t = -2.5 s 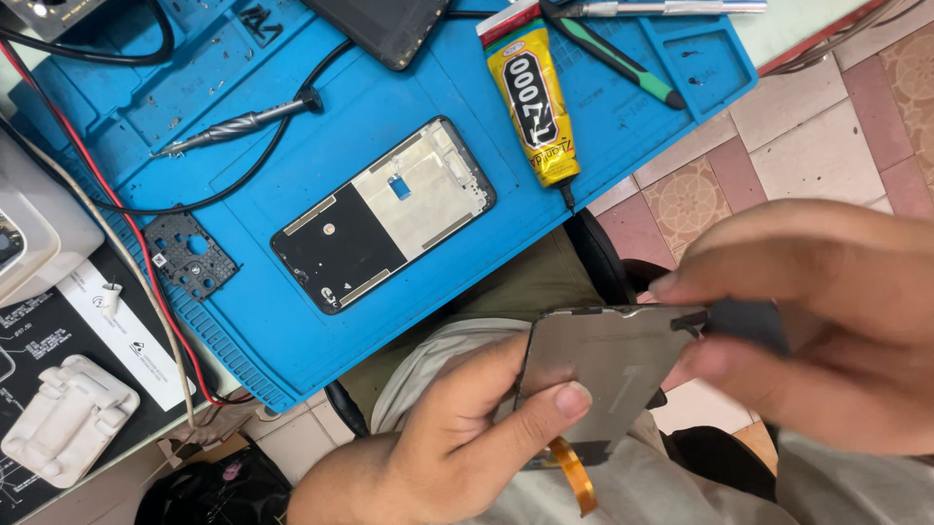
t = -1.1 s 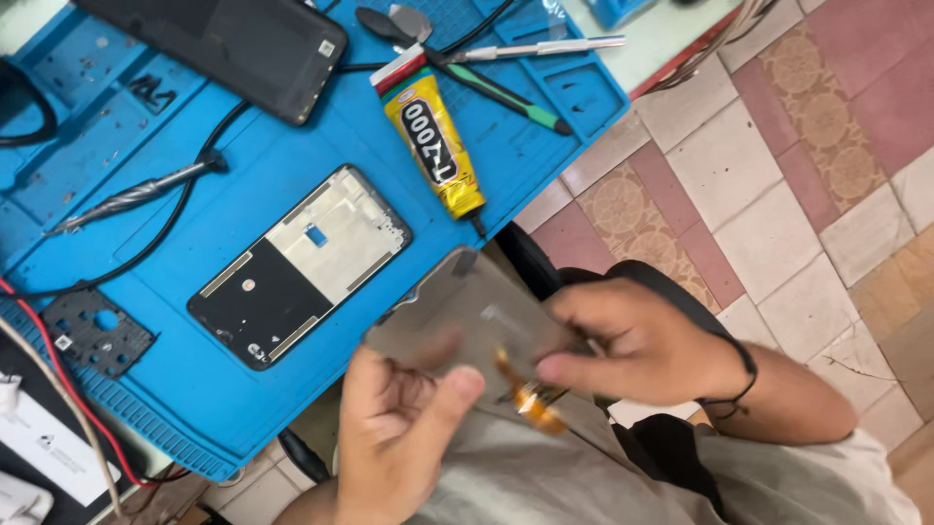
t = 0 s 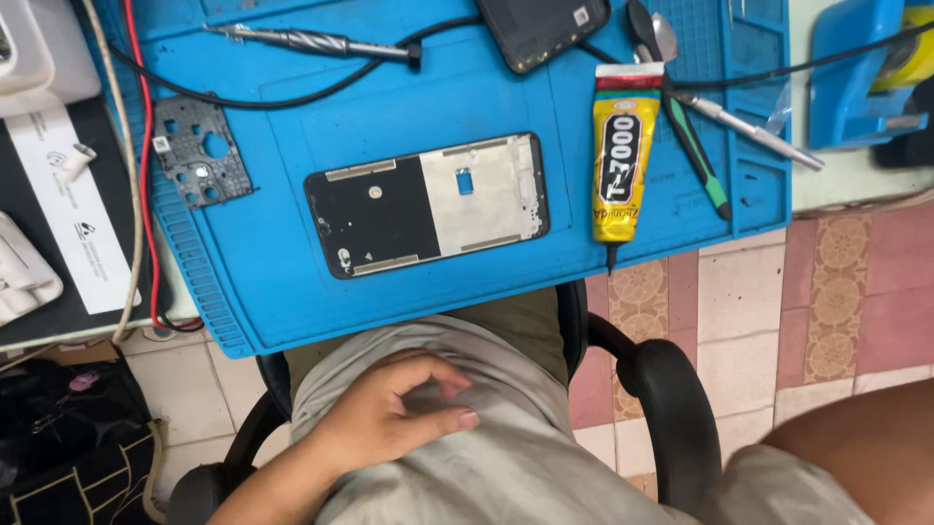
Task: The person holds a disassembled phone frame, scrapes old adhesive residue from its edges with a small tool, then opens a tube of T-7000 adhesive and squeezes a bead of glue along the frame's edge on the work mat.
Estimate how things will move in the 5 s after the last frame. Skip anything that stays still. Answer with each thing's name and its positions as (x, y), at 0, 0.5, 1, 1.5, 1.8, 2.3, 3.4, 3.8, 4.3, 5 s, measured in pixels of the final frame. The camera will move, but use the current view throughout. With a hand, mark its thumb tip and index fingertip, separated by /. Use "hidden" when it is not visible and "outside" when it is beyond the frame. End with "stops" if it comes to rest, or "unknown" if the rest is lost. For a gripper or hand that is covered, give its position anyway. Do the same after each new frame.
yellow T-7000 glue tube: (623, 155) (644, 146) (548, 127) (499, 100) (415, 185) (388, 198) (378, 207) (352, 206) (365, 207) (376, 196)
left hand: (467, 430)/(463, 392) (358, 344)/(274, 261) (368, 292)/(211, 141) (374, 297)/(201, 148) (370, 305)/(212, 163) (372, 325)/(276, 180) (383, 321)/(273, 172) (383, 323)/(275, 172) (384, 315)/(250, 166) (380, 314)/(231, 160)

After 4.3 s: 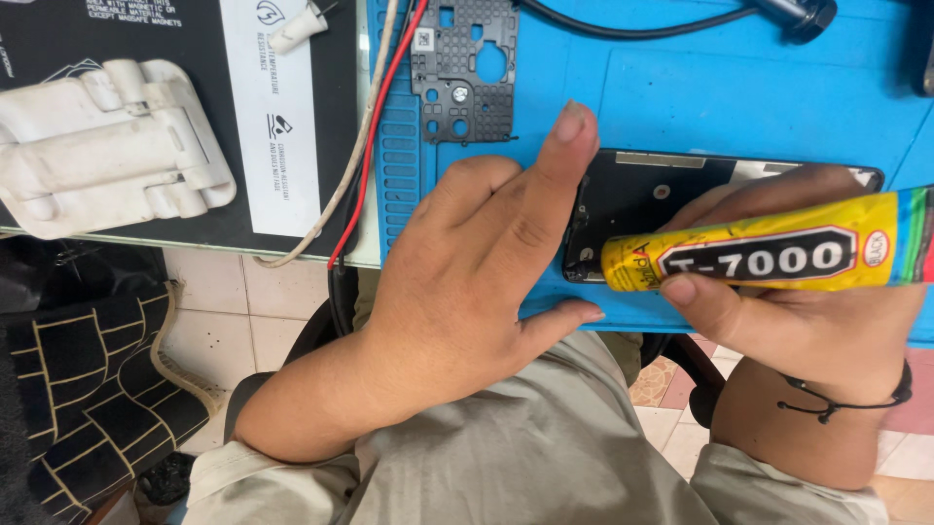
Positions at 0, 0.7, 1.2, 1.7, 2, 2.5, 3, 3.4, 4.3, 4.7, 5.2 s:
yellow T-7000 glue tube: (762, 252) (772, 238) (904, 146) (813, 174) (810, 177) (811, 180) (810, 184) (809, 190) outside outside (727, 308)
black and silver phone frame: (712, 220) (712, 220) (712, 220) (710, 221) (711, 221) (712, 221) (712, 221) (712, 221) (730, 227) (739, 205) (728, 189)
left hand: (588, 325)/(573, 125) (589, 325)/(578, 118) (598, 319)/(576, 171) (594, 345)/(601, 267) (592, 345)/(600, 262) (596, 342)/(606, 257) (596, 343)/(606, 259) (597, 343)/(604, 259) (643, 439)/(607, 325) (655, 400)/(624, 316) (620, 348)/(629, 255)
right hand: (671, 270)/(708, 247) (681, 262)/(732, 238) (797, 181)/(829, 130) (709, 195)/(777, 150) (703, 189)/(771, 153) (701, 185)/(771, 153) (705, 189)/(770, 172) (703, 190)/(774, 167) outside (911, 243)/outside (650, 267)/(734, 252)

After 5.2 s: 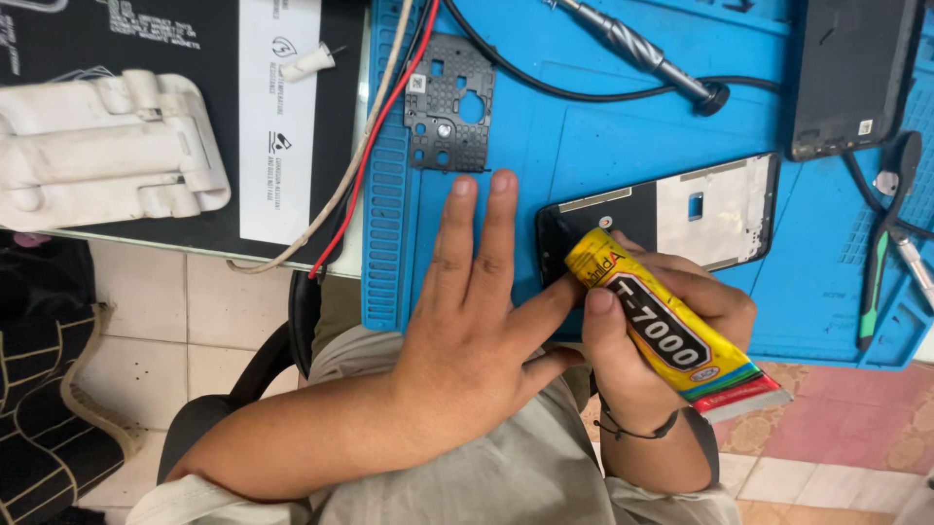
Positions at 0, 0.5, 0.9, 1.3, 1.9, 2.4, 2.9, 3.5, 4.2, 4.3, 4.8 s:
yellow T-7000 glue tube: (660, 324) (653, 323) (649, 324) (645, 326) (653, 322) (661, 322) (661, 322) (669, 319) (670, 320) (679, 320) (693, 315)
right hand: (597, 287)/(663, 278) (590, 282)/(618, 264) (591, 279)/(612, 268) (594, 281)/(637, 273) (595, 272)/(628, 269) (603, 277)/(638, 271) (613, 276)/(666, 278) (610, 276)/(665, 280) (619, 277)/(670, 274) (625, 273)/(678, 273) (640, 266)/(699, 283)

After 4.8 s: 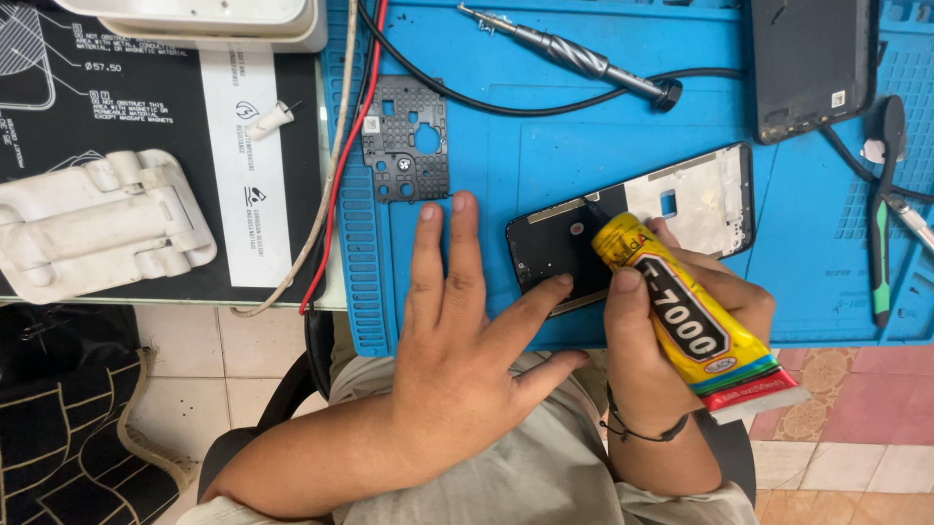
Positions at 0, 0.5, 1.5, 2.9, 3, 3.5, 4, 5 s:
yellow T-7000 glue tube: (682, 311) (689, 309) (705, 302) (743, 290) (746, 291) (754, 287) (771, 277) (776, 276)
right hand: (622, 267)/(686, 277) (633, 267)/(694, 277) (652, 258)/(707, 266) (683, 246)/(732, 262) (684, 247)/(733, 261) (699, 240)/(756, 254) (711, 235)/(770, 251) (713, 231)/(767, 249)

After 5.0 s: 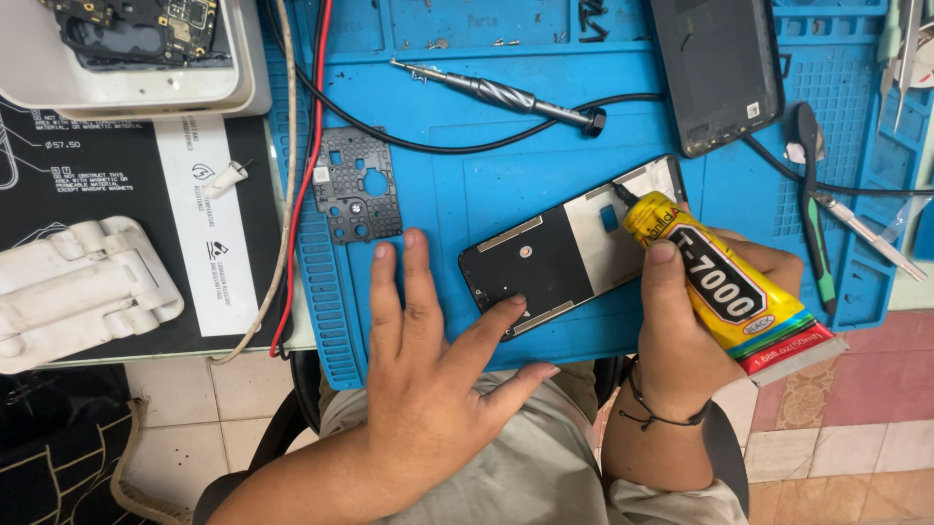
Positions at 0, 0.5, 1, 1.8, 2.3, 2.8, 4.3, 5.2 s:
yellow T-7000 glue tube: (719, 277) (732, 270) (738, 266) (743, 263) (748, 260) (754, 256) (688, 381) (725, 345)
black and silver phone frame: (576, 246) (576, 246) (574, 246) (572, 246) (572, 246) (570, 246) (601, 262) (543, 294)
left hand: (544, 369)/(517, 304) (544, 370)/(516, 305) (543, 371)/(513, 303) (542, 370)/(512, 303) (543, 372)/(512, 305) (544, 373)/(510, 306) (572, 393)/(487, 215) (590, 499)/(537, 361)
right hand: (658, 240)/(711, 252) (673, 231)/(726, 246) (685, 226)/(738, 240) (688, 225)/(738, 235) (692, 223)/(736, 236) (701, 218)/(748, 239) (672, 385)/(676, 358) (687, 342)/(702, 321)

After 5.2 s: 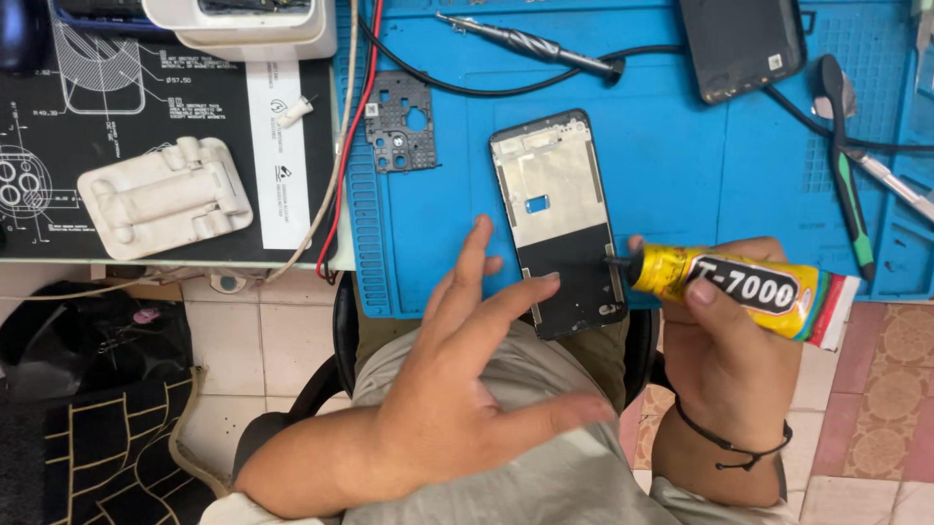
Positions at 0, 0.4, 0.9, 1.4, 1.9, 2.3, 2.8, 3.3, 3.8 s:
yellow T-7000 glue tube: (741, 289) (679, 186) (648, 178) (648, 181) (647, 182) (644, 182) (653, 191) (661, 192) (677, 196)
left hand: (593, 418)/(548, 280) (576, 307)/(539, 227) (573, 304)/(539, 236) stops
right hand: (702, 285)/(720, 268) (619, 186)/(668, 168) (581, 176)/(633, 155) (584, 178)/(636, 161) (582, 177)/(637, 159) (578, 179)/(635, 160) (587, 183)/(640, 168) (598, 180)/(647, 170) (612, 182)/(670, 174)

